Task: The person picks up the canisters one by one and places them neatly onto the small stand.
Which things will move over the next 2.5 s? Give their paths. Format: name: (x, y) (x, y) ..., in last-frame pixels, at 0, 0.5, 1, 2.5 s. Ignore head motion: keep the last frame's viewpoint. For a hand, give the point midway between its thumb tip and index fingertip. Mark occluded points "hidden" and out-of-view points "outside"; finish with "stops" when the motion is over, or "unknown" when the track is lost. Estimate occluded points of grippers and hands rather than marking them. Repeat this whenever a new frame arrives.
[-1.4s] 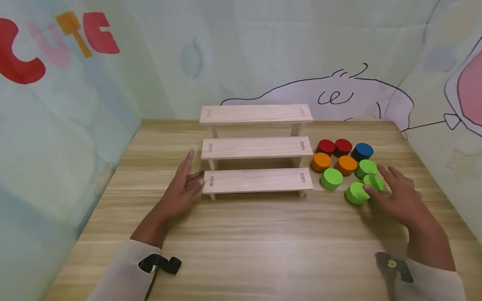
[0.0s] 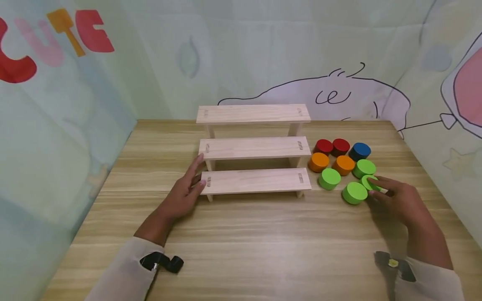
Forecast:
green round canister: (371, 183) (376, 185) (388, 180) (361, 138)
right hand: (358, 185) (364, 183) (377, 178) (350, 137)

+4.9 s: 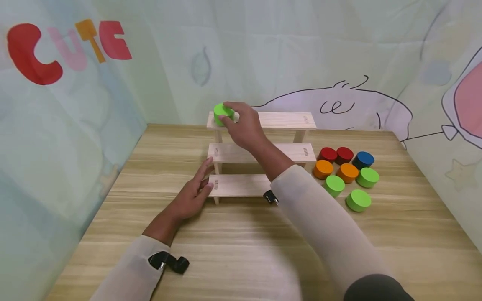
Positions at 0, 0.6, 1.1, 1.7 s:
right hand: (214, 111) (219, 108) (236, 99) (261, 101)

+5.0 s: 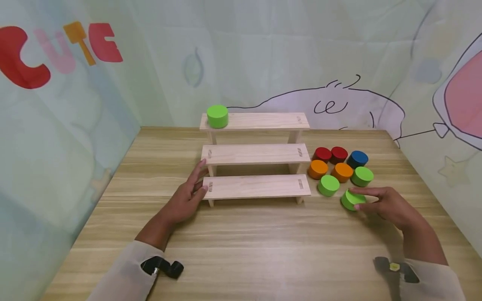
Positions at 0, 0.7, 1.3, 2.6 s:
green round canister: (352, 199) (353, 198) (357, 189) (346, 157)
right hand: (340, 197) (340, 194) (345, 185) (334, 156)

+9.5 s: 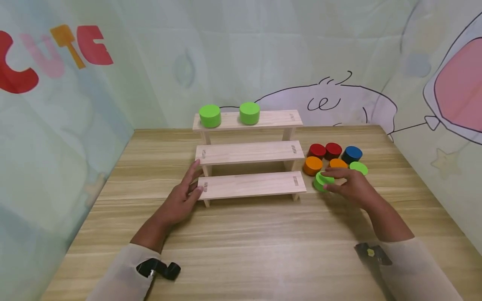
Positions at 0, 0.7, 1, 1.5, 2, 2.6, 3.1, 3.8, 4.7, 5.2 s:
green round canister: (324, 181) (323, 181) (323, 182) (324, 178) (334, 161) (341, 150) (341, 145) (328, 113) (305, 84) (290, 104)
right hand: (312, 179) (312, 183) (311, 183) (313, 179) (325, 159) (334, 153) (333, 147) (323, 115) (297, 84) (280, 103)

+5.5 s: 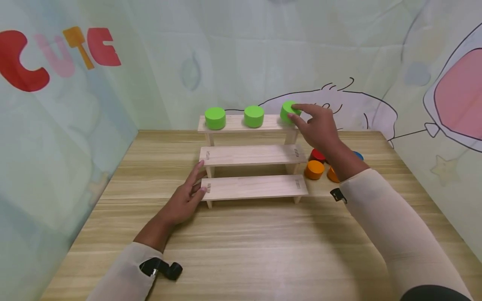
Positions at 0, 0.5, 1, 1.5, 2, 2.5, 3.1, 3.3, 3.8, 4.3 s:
right hand: (281, 112) (280, 114) (284, 114) (304, 121) (325, 133) (332, 151) (343, 163) (344, 166) (345, 170) (345, 174)

